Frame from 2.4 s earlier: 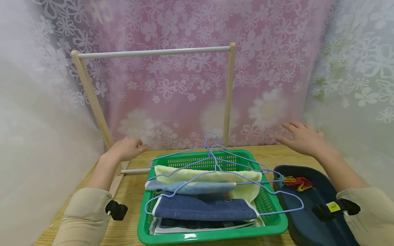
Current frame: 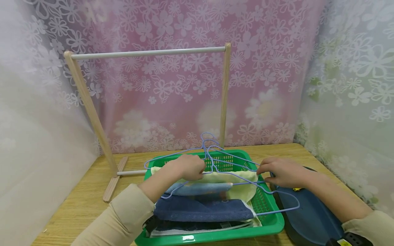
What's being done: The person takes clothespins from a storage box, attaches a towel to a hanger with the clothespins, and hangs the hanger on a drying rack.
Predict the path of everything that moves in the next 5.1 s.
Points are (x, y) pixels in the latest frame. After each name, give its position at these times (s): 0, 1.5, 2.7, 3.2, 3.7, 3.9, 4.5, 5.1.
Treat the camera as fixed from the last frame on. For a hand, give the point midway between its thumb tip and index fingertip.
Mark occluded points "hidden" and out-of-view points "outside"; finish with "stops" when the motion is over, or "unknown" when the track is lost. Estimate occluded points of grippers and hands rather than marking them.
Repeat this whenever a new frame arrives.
blue wire hanger: (213, 169) (207, 166) (208, 162) (212, 154) (212, 146) (212, 142) (202, 133) (197, 122)
navy cartoon towel: (203, 212) (202, 210) (202, 209) (202, 209) (202, 208) (202, 206) (202, 202) (200, 200)
left hand: (203, 176) (194, 172) (174, 180) (178, 173) (176, 166) (174, 163) (162, 155) (156, 147)

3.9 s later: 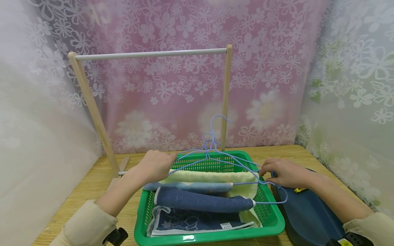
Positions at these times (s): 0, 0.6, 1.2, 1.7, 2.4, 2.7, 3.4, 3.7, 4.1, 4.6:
blue wire hanger: (213, 143) (204, 134) (198, 123) (196, 114) (199, 94) (195, 82) (199, 83) (198, 85) stops
navy cartoon towel: (203, 206) (202, 202) (201, 200) (201, 197) (204, 190) (205, 181) stops
left hand: (175, 163) (163, 155) (158, 147) (156, 140) (154, 124) (151, 116) (154, 115) (153, 116) stops
right hand: (266, 180) (268, 179) (267, 181) (268, 181) (266, 181) (267, 181) (269, 179) (275, 173) (286, 168) (297, 176)

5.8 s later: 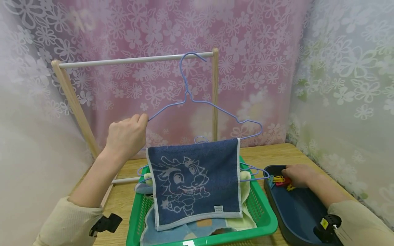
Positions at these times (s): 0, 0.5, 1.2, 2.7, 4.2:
red clothespin: hidden hidden hidden (257, 142) (173, 145)
right hand: (292, 181) (291, 177) (281, 163) (258, 145) (177, 140)

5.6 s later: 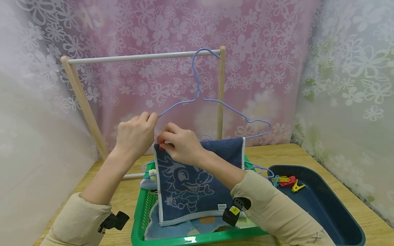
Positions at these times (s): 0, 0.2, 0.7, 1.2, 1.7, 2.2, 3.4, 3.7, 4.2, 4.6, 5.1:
right hand: (164, 144) (163, 145) (187, 142) (229, 141) (264, 145) (278, 157) (280, 176) (280, 180) (281, 181) (282, 180) (285, 175)

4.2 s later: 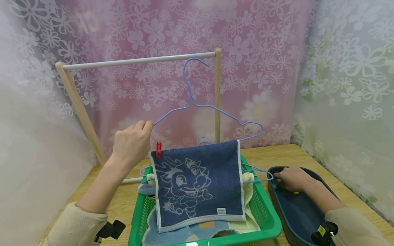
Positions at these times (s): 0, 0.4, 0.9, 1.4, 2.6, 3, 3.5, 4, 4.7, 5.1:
light blue clothespin: (276, 183) (277, 182) (276, 178) (278, 173) (277, 160) (275, 153) (273, 147) (263, 145) (247, 144) (241, 140)
right hand: (281, 183) (282, 182) (285, 177) (286, 173) (286, 163) (283, 154) (282, 146) (274, 146) (257, 142) (248, 138)

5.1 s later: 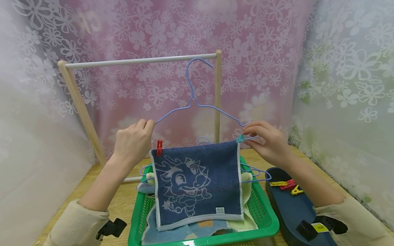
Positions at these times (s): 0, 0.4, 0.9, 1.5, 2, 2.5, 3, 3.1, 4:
blue wire hanger: (193, 98) (193, 97) (196, 98) (194, 97) (193, 96) (186, 92) (178, 82) (176, 80) (142, 60)
navy cartoon towel: (197, 185) (197, 185) (197, 185) (197, 185) (197, 185) (195, 183) (192, 176) (191, 176) (170, 163)
red clothespin: (159, 148) (160, 148) (159, 145) (159, 145) (158, 146) (154, 145) (146, 139) (144, 139) (117, 131)
light blue clothespin: (241, 139) (237, 140) (233, 141) (234, 145) (233, 143) (232, 136) (229, 130) (228, 128) (203, 107)
left hand: (152, 129) (152, 129) (153, 126) (151, 127) (150, 127) (145, 125) (136, 117) (135, 116) (101, 107)
right hand: (247, 138) (245, 140) (239, 142) (239, 140) (236, 140) (253, 123) (267, 115) (265, 116) (220, 123)

